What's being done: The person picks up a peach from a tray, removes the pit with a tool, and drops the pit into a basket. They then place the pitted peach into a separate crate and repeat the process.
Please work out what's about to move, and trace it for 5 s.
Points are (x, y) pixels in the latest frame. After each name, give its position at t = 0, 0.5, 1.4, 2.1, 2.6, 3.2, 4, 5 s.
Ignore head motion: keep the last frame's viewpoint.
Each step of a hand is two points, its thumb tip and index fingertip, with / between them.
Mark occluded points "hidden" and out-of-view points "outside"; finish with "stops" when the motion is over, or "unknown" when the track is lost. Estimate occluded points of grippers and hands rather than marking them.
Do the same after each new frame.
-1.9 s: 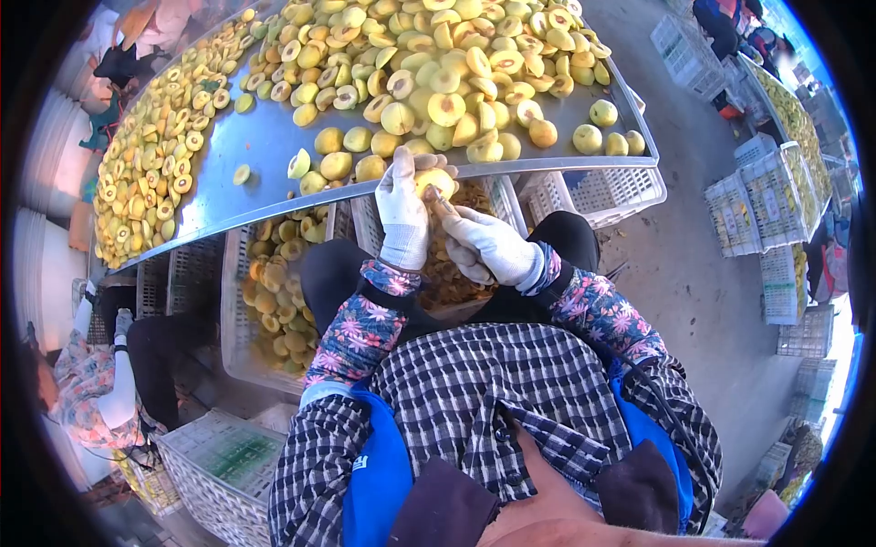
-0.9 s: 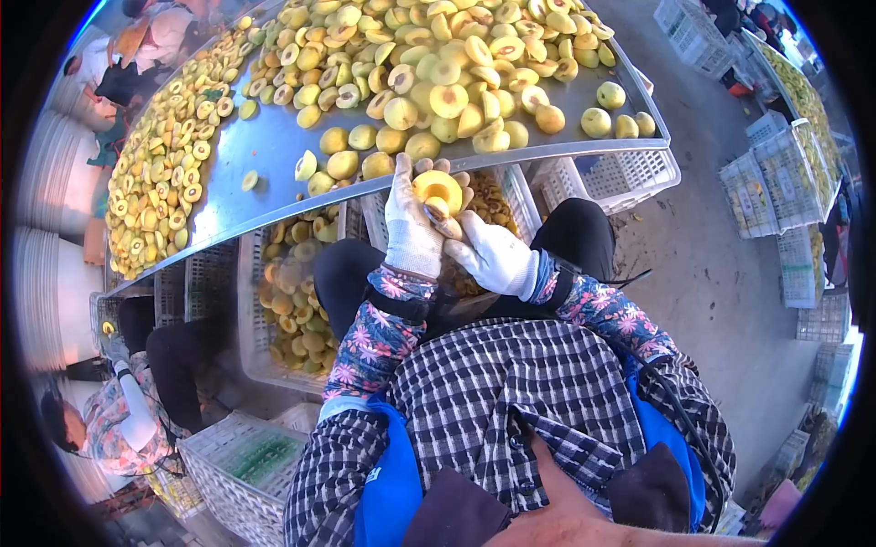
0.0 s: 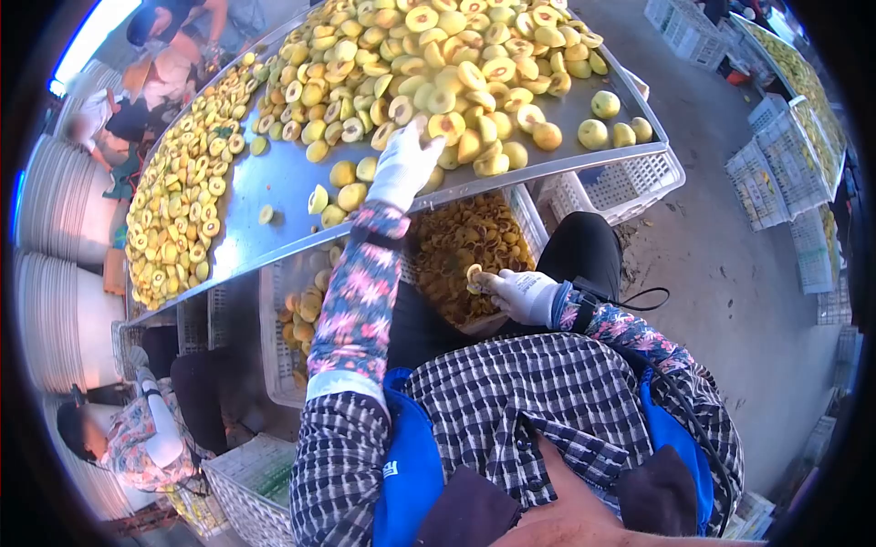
metal pitting tool with wooden handle: (487, 280) (484, 258) (449, 200) (468, 221) (482, 233) (490, 257) (452, 141) (447, 193)
yellow peach half: hidden (441, 144) (432, 178) (460, 193) (467, 189) hidden hidden hidden
left hand: (444, 143)/(424, 121) (444, 142)/(425, 138) (393, 160)/(421, 152) (423, 164)/(450, 170) (428, 161)/(466, 161) (321, 217)/(299, 207) (454, 197)/(440, 148) (372, 165)/(412, 153)
right hand: (498, 302)/(486, 277) (491, 284)/(476, 251) (455, 221)/(464, 195) (474, 218)/(465, 240) (492, 238)/(479, 257) (497, 273)/(508, 266) (443, 180)/(449, 140) (454, 211)/(460, 181)

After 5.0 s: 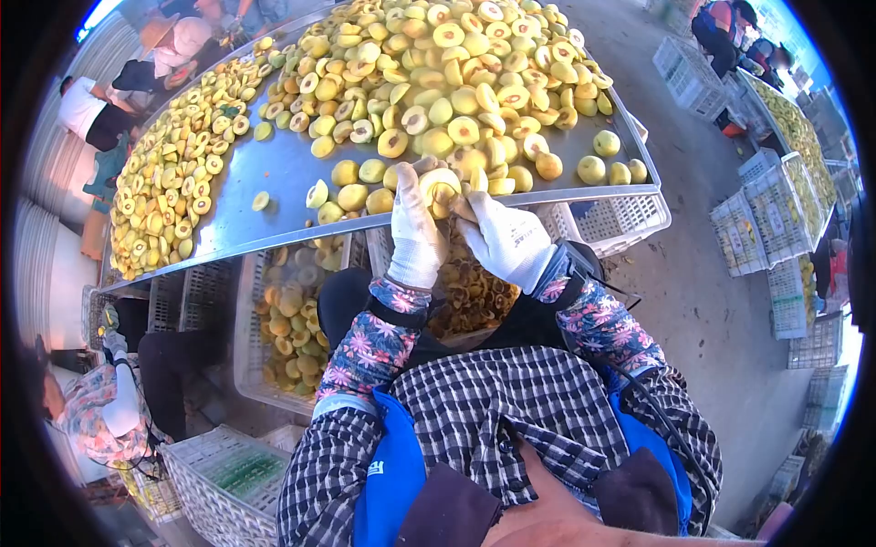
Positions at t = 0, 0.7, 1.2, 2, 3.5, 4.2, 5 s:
yellow-green peach half: (439, 189) (437, 200) (430, 201) (423, 200) (433, 186) stops
left hand: (393, 169)/(428, 164) (418, 183)/(434, 173) (403, 185)/(425, 172) (381, 172)/(410, 174) (390, 177)/(403, 155) (396, 176)/(423, 165) (402, 171)/(421, 173)
right hand: (463, 224)/(472, 198) (463, 235)/(469, 214) (456, 235)/(464, 213) (449, 236)/(466, 217) (447, 230)/(459, 216) (447, 236)/(447, 211) (443, 235)/(450, 220)

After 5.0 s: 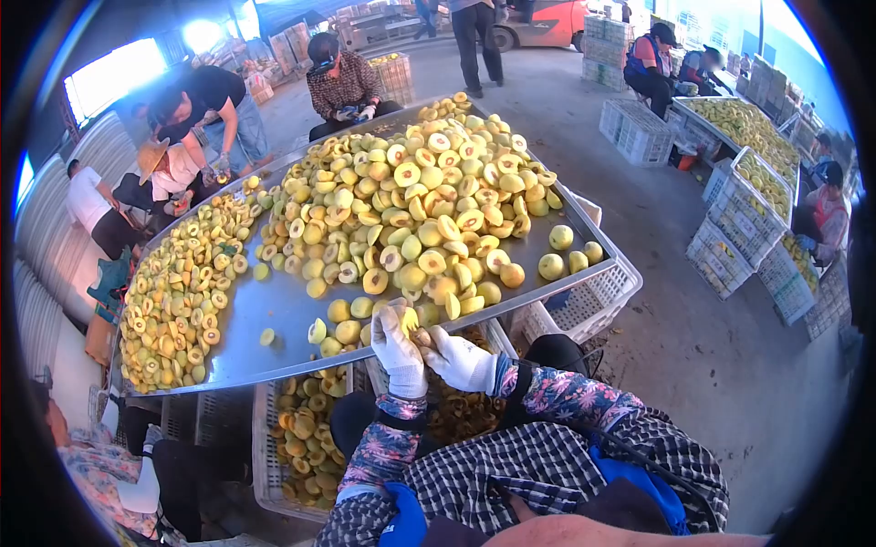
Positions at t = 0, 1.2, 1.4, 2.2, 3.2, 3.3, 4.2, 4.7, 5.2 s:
yellow-green peach half: (408, 323) (410, 324) (408, 322) (410, 323) (406, 334) (406, 336) (412, 346) (411, 337) (419, 336)
left hand: (382, 310)/(398, 309) (384, 321)/(398, 311) (387, 321)/(401, 311) (385, 309)/(401, 308) (371, 322)/(404, 311) (370, 324)/(403, 315) (394, 314)/(419, 331) (393, 317)/(400, 314) (413, 307)/(420, 316)

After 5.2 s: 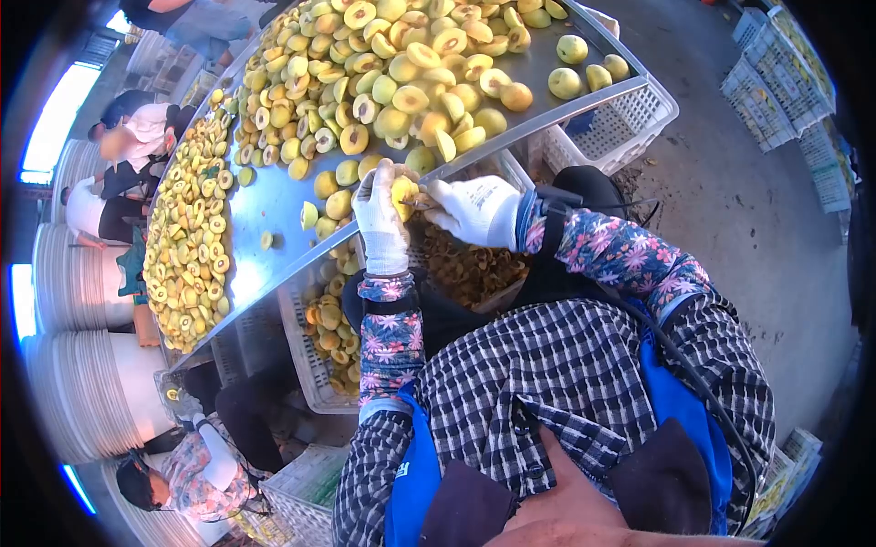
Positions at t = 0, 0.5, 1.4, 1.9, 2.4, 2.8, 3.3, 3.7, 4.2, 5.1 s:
metal pitting tool with wooden handle: (424, 201) (425, 202) (467, 246) (482, 214) (465, 228) (473, 234) (471, 248) (481, 249) (485, 254) (501, 260)
yellow peach half: hidden hidden hidden (425, 150) (290, 311) hidden hidden hidden hidden hidden
left hand: (386, 163)/(400, 170) (380, 160)/(400, 165) (309, 254)/(290, 239) (425, 155)/(423, 140) (279, 310)/(282, 296) (338, 302)/(314, 301) (370, 361)/(357, 351) (351, 342)/(318, 338) (357, 262)/(337, 251) (379, 345)/(365, 324)
right hand: (433, 219)/(439, 202) (426, 212)/(436, 228) (480, 259)/(478, 239) (488, 234)/(492, 226) (469, 240)/(468, 236) (474, 243)/(481, 242) (475, 259)/(485, 254) (484, 261)/(494, 256) (485, 267)/(494, 259) (496, 276)/(502, 262)

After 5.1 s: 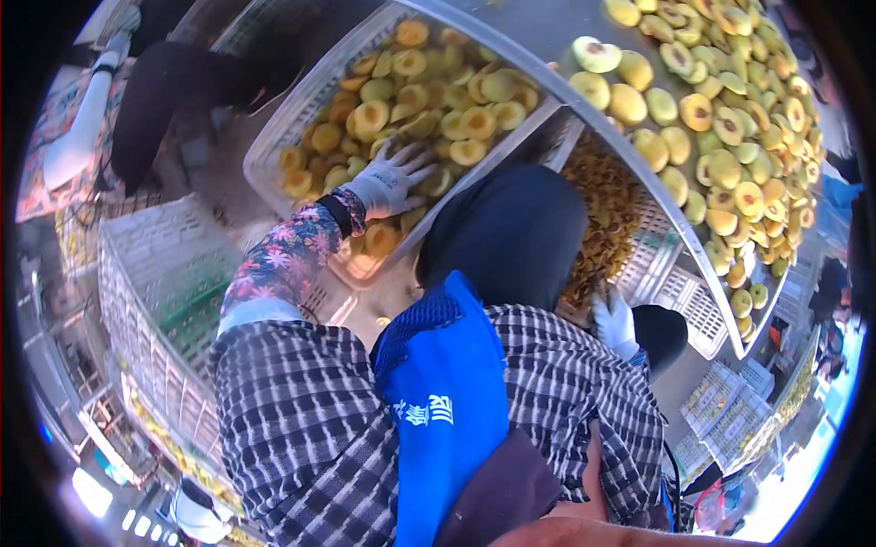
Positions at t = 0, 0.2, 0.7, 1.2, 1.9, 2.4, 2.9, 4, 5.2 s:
metal pitting tool with wooden handle: (604, 293) (600, 289) (600, 294) (629, 315) (647, 338) (743, 311) (732, 288) (723, 309) (642, 303)
yellow peach half: hidden hidden hidden hidden (722, 231) (743, 258) (743, 270) (725, 282) hidden
left hand: (420, 194)/(435, 160) (391, 183)/(398, 157) (361, 234)/(373, 212) (580, 163)/(591, 141) (712, 238)/(735, 223) (767, 226)/(758, 235) (768, 250)/(754, 243) (752, 258)/(740, 265) (593, 67)/(583, 49)
right hand: (592, 299)/(596, 288) (591, 296)/(594, 288) (594, 305)/(600, 294) (624, 339)/(624, 318) (635, 360)/(633, 344) (732, 323)/(742, 308) (719, 299)/(729, 295) (725, 322)/(698, 319) (635, 326)/(647, 298)

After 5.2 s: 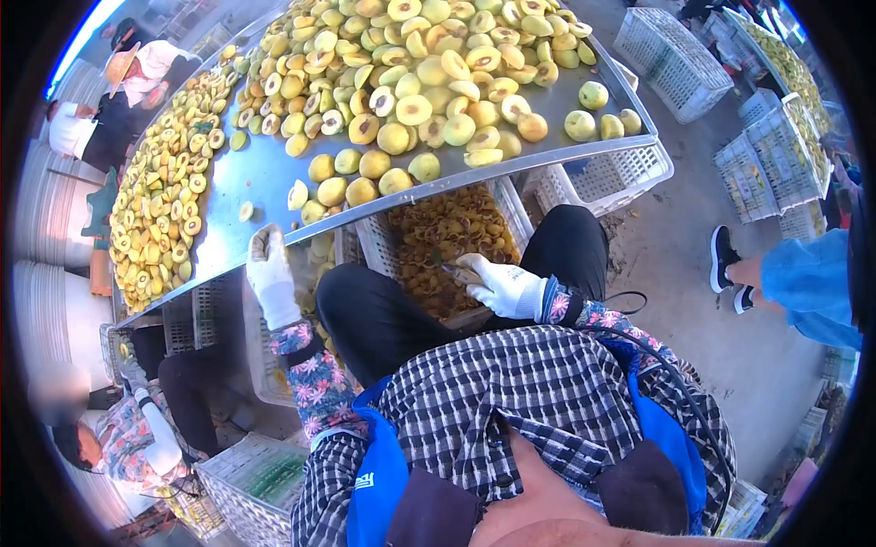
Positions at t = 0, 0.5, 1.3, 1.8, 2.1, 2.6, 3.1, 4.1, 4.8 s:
metal pitting tool with wooden handle: (460, 272) (493, 268) (464, 211) (463, 210) (466, 228) (466, 235) (466, 234) (474, 261) (493, 273)
yellow-green peach half: (424, 167) (434, 165) (423, 207) (442, 201) (449, 221) (456, 223) (454, 220) (474, 223) hidden
left hand: (278, 233)/(273, 227) (443, 173)/(420, 153) (365, 172)/(407, 153) (400, 177)/(419, 147) (410, 176)/(441, 189) (434, 176)/(459, 199) (414, 168)/(446, 184) (461, 203)/(454, 200) (320, 183)/(304, 188)
right hand: (472, 290)/(465, 263) (495, 293)/(493, 261) (467, 240)/(477, 206) (469, 243)/(476, 215) (473, 256)/(479, 229) (466, 261)/(473, 237) (467, 253)/(456, 249) (474, 289)/(469, 277) (502, 287)/(491, 265)

